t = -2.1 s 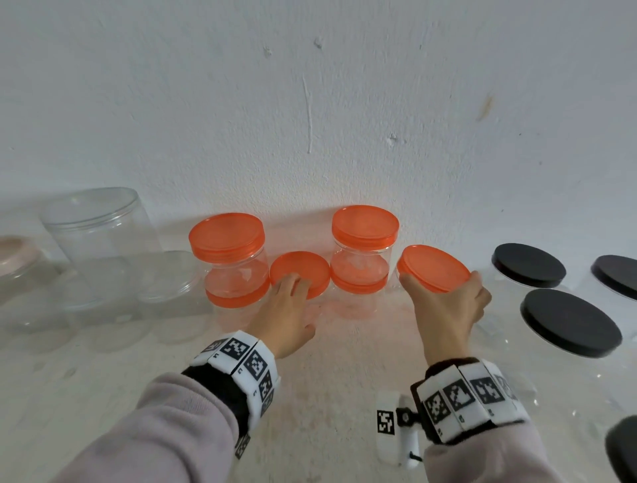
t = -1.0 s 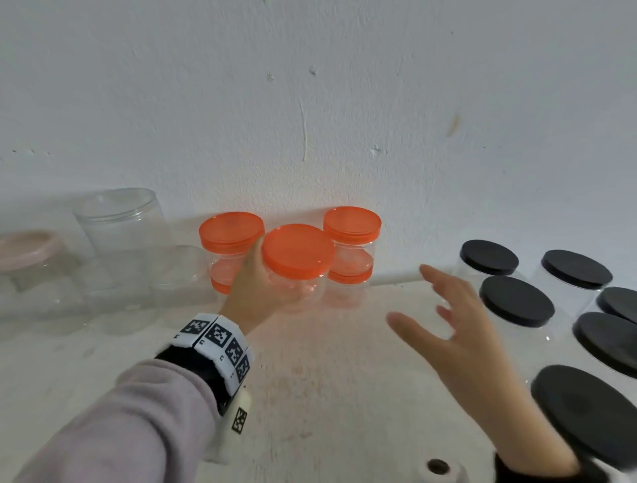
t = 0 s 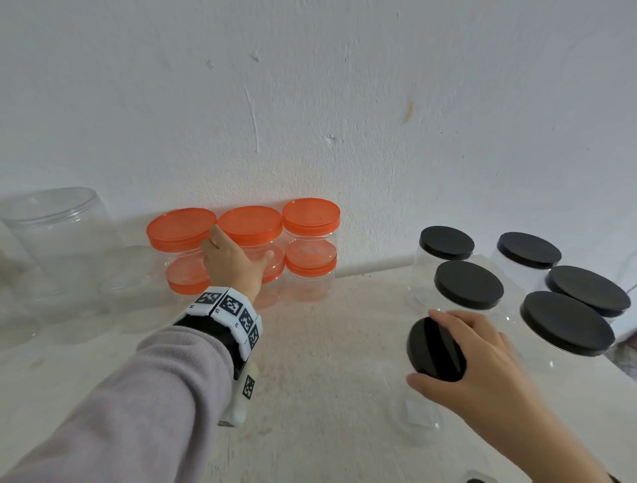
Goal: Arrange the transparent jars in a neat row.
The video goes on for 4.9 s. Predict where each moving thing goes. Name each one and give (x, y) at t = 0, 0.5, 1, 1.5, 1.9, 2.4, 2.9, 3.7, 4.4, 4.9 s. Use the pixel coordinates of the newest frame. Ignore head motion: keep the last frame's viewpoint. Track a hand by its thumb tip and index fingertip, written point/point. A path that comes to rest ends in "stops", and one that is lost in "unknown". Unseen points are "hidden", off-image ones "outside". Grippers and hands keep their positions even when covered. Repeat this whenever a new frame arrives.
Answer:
clear jar with black lid: (430, 378) (390, 352) (388, 353) (405, 353) (389, 309) (373, 253) (367, 243) hidden hidden (358, 227)
clear jar with black lid: (435, 266) (435, 266) (435, 266) (435, 266) (435, 266) (435, 266) (435, 266) (427, 255) (399, 239) (395, 232)
left hand: (270, 251)/(213, 224) (260, 255)/(226, 223) (321, 280)/(279, 229) (439, 363)/(419, 293) (413, 304)/(388, 245) (394, 245)/(369, 216) (382, 233)/(358, 213) (455, 245)/(441, 217) (414, 224)/(398, 220) (462, 264)/(459, 253)
right hand: (404, 378)/(421, 307) (368, 341)/(385, 285) (367, 342)/(384, 285) (458, 267)/(472, 240) (434, 277)/(466, 259) (431, 276)/(467, 255) (433, 275)/(468, 251) (431, 274)/(468, 248) (430, 276)/(468, 251) (436, 274)/(468, 251)

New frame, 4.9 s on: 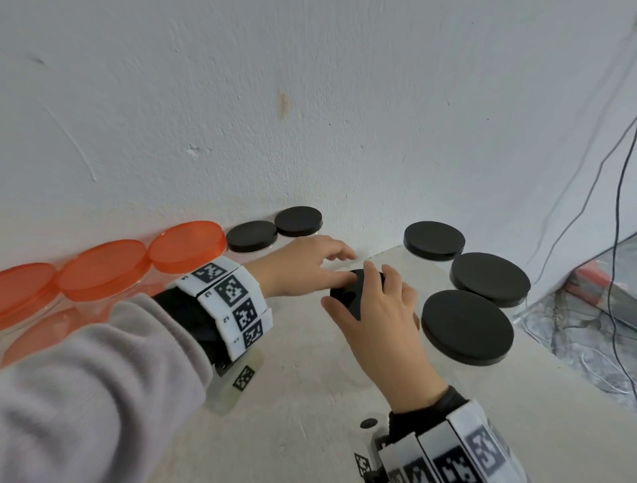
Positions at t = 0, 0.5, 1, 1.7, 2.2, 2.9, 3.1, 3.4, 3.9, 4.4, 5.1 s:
clear jar with black lid: (354, 321) (365, 327) (279, 295) (280, 290) (280, 291) stops
clear jar with black lid: (453, 355) (453, 355) (436, 354) (338, 240) (328, 240) (311, 229) stops
clear jar with black lid: (480, 292) (480, 292) (480, 292) (480, 292) (480, 292) (480, 292) (480, 292) (480, 292) (460, 313) (333, 272) (321, 274)
left hand: (358, 275)/(360, 259) (381, 316)/(367, 270) (294, 272)/(257, 238) (301, 267)/(256, 235) (301, 271)/(257, 237) (302, 271)/(257, 237) (301, 271)/(256, 238) (300, 276)/(260, 245) (292, 273)/(260, 249) (288, 276)/(266, 250) (291, 277)/(270, 250)
right hand: (328, 294)/(365, 257) (447, 326)/(492, 280) (401, 342)/(462, 282) (328, 229)/(365, 208) (332, 239)/(359, 204) (331, 229)/(356, 185) (333, 217)/(356, 177) (431, 268)/(468, 224) (443, 297)/(474, 267) (322, 262)/(335, 229) (314, 263)/(325, 226)

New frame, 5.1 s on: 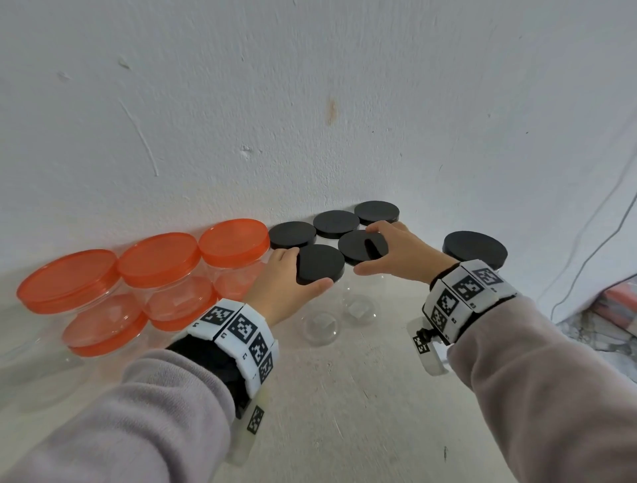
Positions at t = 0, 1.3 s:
clear jar with black lid: (467, 263) (400, 263)
right hand: (355, 266)/(364, 230) (397, 256)/(403, 224)

